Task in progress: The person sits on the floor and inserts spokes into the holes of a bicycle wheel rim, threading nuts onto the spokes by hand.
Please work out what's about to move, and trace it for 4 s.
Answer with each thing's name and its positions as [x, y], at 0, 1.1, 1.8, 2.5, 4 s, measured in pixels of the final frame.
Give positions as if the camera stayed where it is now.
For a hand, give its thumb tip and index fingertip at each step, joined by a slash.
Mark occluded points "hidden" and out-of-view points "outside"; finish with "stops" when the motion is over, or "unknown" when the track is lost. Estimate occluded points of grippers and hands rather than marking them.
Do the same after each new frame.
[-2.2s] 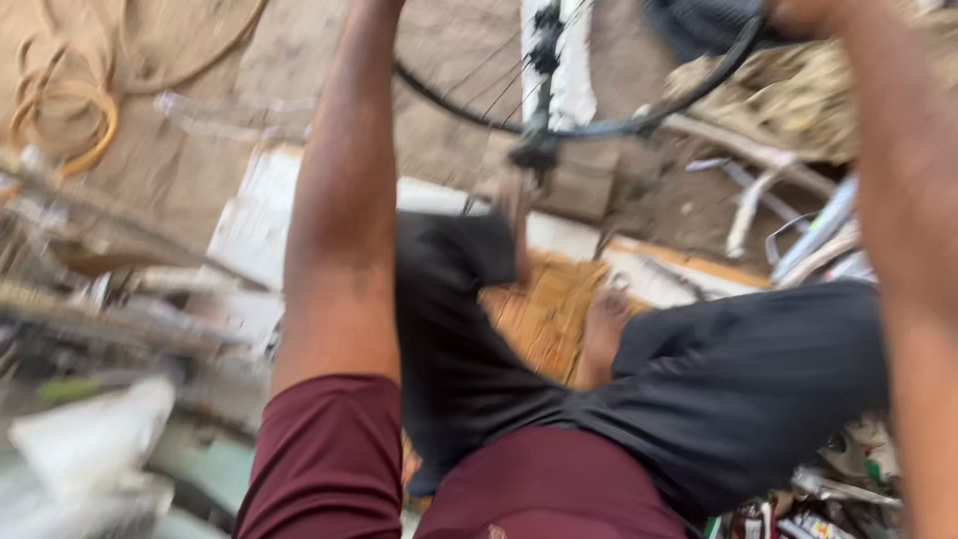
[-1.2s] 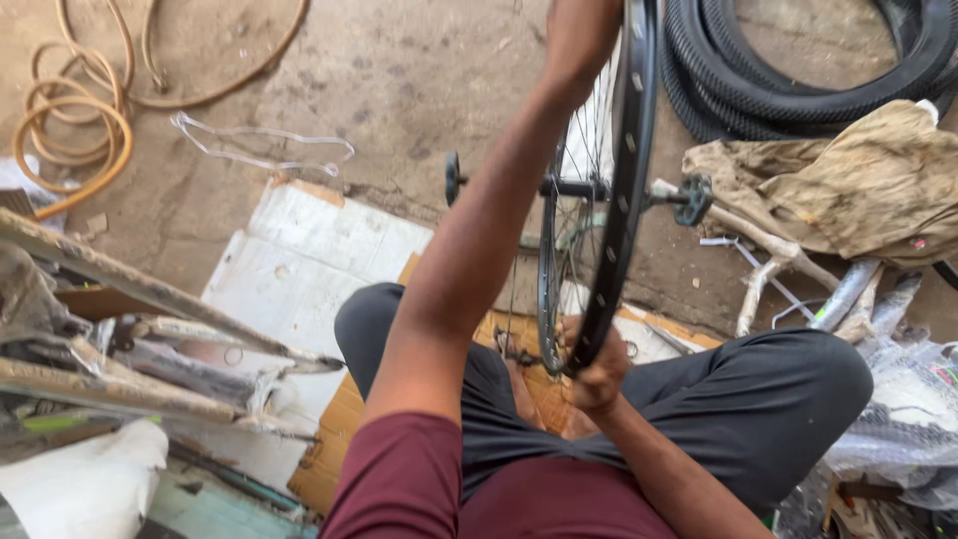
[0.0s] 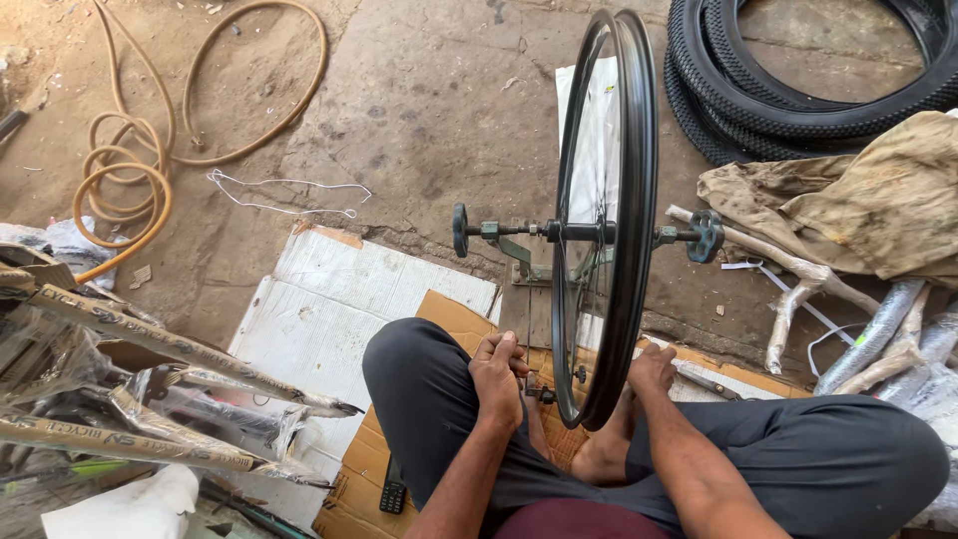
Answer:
black spoked bicycle wheel: [599, 231] [599, 231] [599, 231] [599, 231] [556, 250]
round silver spoke wrench: hidden [610, 295] [659, 326] [628, 315] hidden
left hand: [507, 336]/[513, 343] [494, 318]/[497, 322] [534, 272]/[527, 270] [518, 269]/[529, 275] [525, 264]/[535, 265]
right hand: [626, 344]/[650, 342] [605, 270]/[609, 264] [669, 314]/[665, 292] [632, 323]/[632, 293] [603, 350]/[573, 311]

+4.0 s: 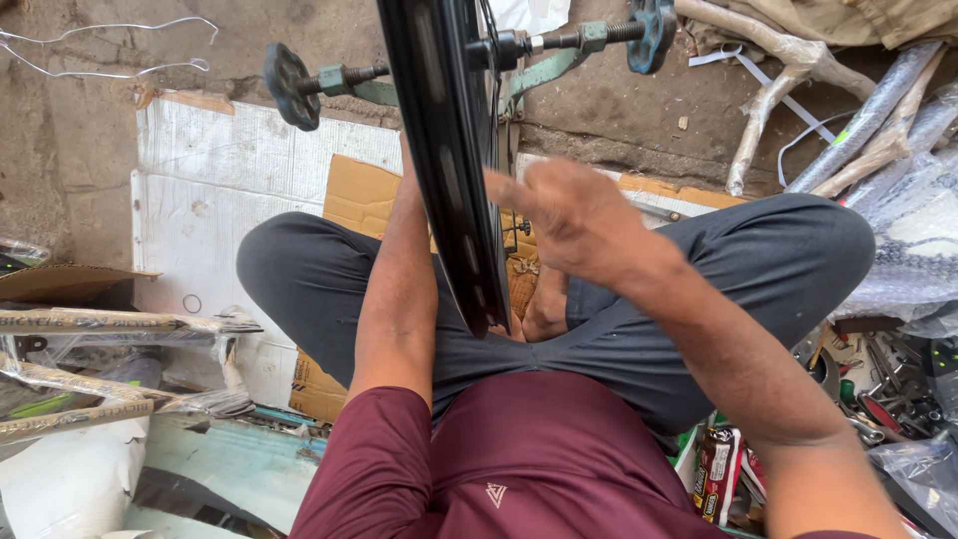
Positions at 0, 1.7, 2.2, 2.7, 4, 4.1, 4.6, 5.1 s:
black spoked bicycle wheel: [446, 87] [534, 86] stops
round silver spoke wrench: hidden hidden hidden [816, 86] [564, 266] [556, 265] [542, 277] [540, 290]
green metal truing stand with two knobs: [473, 99] [477, 104] [548, 124] [558, 130] stops
left hand: [443, 101]/[457, 99] [249, 61]/[288, 17] [340, 11]/outside [481, 144]/[469, 133] [492, 106]/[489, 104] [495, 116]/[487, 109] stops

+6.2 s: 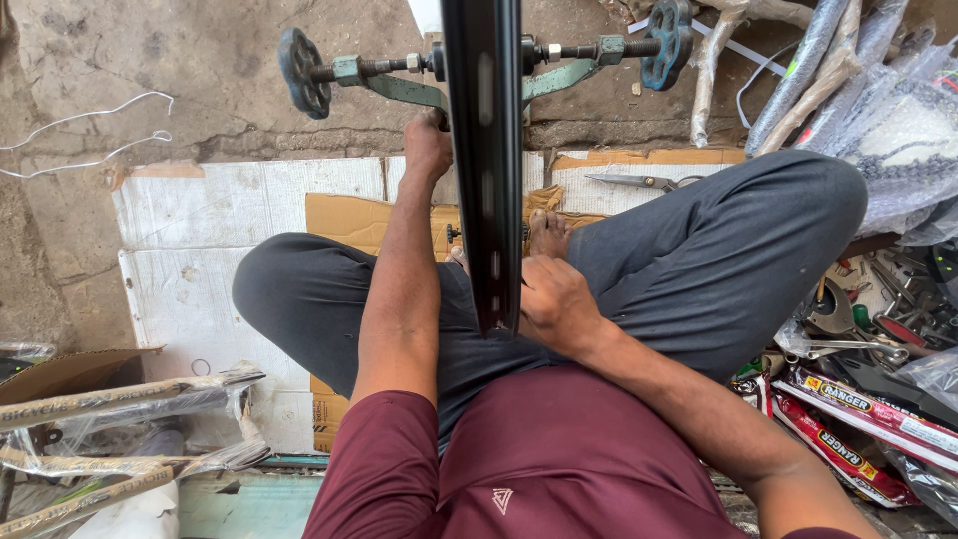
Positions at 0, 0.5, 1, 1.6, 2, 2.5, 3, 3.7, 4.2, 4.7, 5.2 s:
black spoked bicycle wheel: [485, 87] [483, 86] [463, 106] [463, 148] [471, 150] [457, 155] [464, 156] [490, 59] outside outside [515, 20]
round silver spoke wrench: hidden [527, 299] [539, 200] [509, 245] [507, 243] [505, 241] hidden hidden hidden hidden hidden
left hand: [463, 129]/[449, 122] [450, 121]/[448, 115] [472, 188]/[472, 192] [486, 252]/[477, 242] [487, 251]/[480, 247] [475, 253]/[473, 253] [487, 251]/[487, 258] [485, 264]/[484, 269] [513, 137]/[490, 159] [488, 95]/[456, 60] [465, 93]/[451, 45]
right hand: [502, 296]/[516, 294] [491, 352]/[509, 317] [542, 198]/[543, 173] [498, 245]/[489, 237] [499, 246]/[499, 245] [503, 239]/[494, 229] [499, 243]/[496, 244] [505, 268]/[508, 248] [554, 147]/[478, 121] [497, 109]/[498, 52] [487, 86]/[510, 68]

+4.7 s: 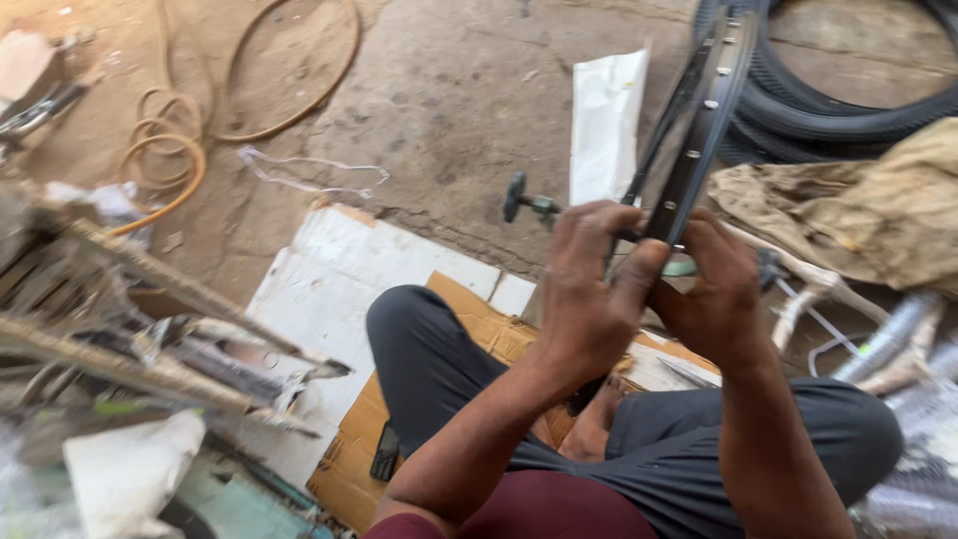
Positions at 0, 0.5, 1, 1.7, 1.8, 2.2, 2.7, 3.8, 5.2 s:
black spoked bicycle wheel: [666, 202] [656, 218] [655, 212] [647, 222] [647, 219] [648, 217] [651, 210] [638, 226] [641, 228]
round silver spoke wrench: hidden hidden [666, 262] [671, 235] [672, 232] [670, 244] [667, 263] hidden hidden
left hand: [645, 242]/[631, 219] [634, 235]/[632, 211] [650, 241]/[643, 203] [623, 290]/[624, 275] [625, 274]/[627, 261] [638, 250]/[636, 205] [639, 248]/[644, 205] [622, 272]/[629, 245] [593, 234]/[607, 208]
right hand: [633, 260]/[649, 229] [633, 245]/[650, 242] [627, 260]/[648, 219] [668, 216]/[670, 216] [664, 231]/[667, 229] [657, 260]/[636, 229] [622, 250]/[644, 240] [684, 172]/[676, 163] [669, 269]/[619, 222]

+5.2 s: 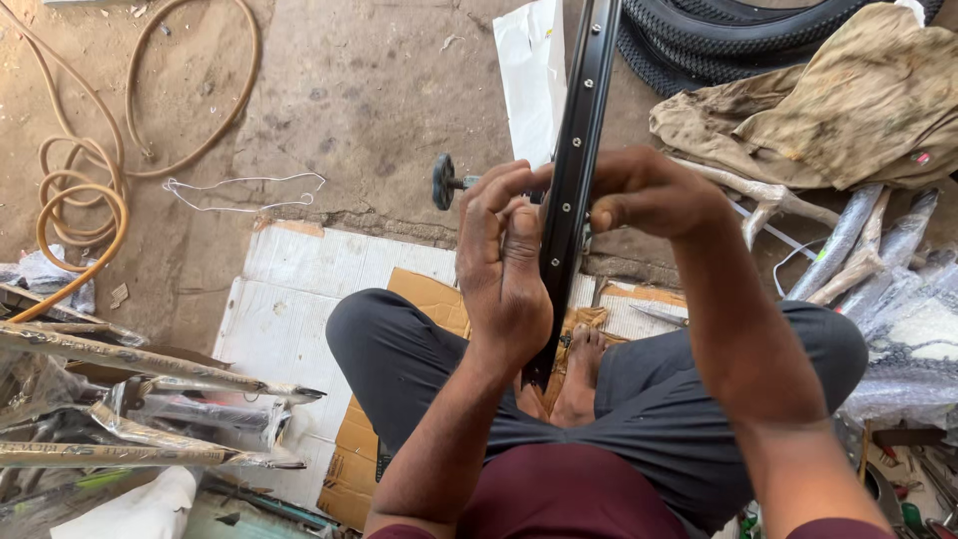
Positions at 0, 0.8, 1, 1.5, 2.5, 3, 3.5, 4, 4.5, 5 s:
round silver spoke wrench: hidden hidden [601, 191] [599, 202] [595, 227] hidden hidden hidden hidden hidden
left hand: [518, 211]/[528, 179] [562, 230]/[557, 204] [568, 208]/[562, 185] [567, 206]/[561, 180] [553, 234]/[549, 192] [563, 226]/[561, 182] [570, 212]/[552, 169] [572, 216]/[554, 177] [568, 221]/[552, 185] [566, 224]/[545, 197]
right hand: [606, 227]/[550, 188] [569, 208]/[569, 176] [597, 206]/[608, 194] [585, 244]/[571, 216] [603, 234]/[587, 220] [576, 243]/[574, 213] [580, 216]/[582, 197] [584, 221]/[579, 191] [586, 228]/[576, 198] [589, 213]/[561, 181]

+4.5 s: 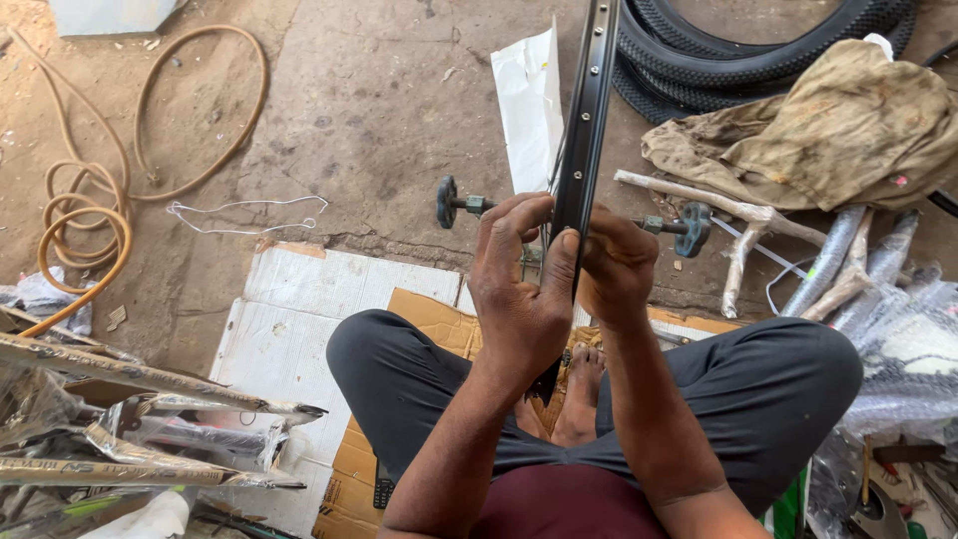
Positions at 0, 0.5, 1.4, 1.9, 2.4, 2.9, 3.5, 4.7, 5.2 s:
black spoked bicycle wheel: [573, 204] [574, 204] [583, 204] [581, 208] [585, 206] [607, 189] [608, 192] [591, 213] [563, 240]
round silver spoke wrench: hidden hidden hidden hidden hidden hidden hidden [661, 209] [595, 291]
left hand: [571, 236]/[555, 202] [568, 239]/[548, 214] [572, 242]/[560, 194] [570, 248]/[560, 201] [576, 217]/[561, 168] [592, 206]/[573, 158] [595, 194]/[575, 145] [610, 155]/[600, 96] [515, 341]/[513, 348]
right hand: [587, 244]/[576, 216] [589, 229]/[562, 200] [586, 252]/[574, 231] [595, 236]/[562, 237] [597, 235]/[579, 214] [617, 205]/[599, 187] [611, 212]/[596, 192] [673, 220]/[667, 205] [588, 287]/[589, 278]

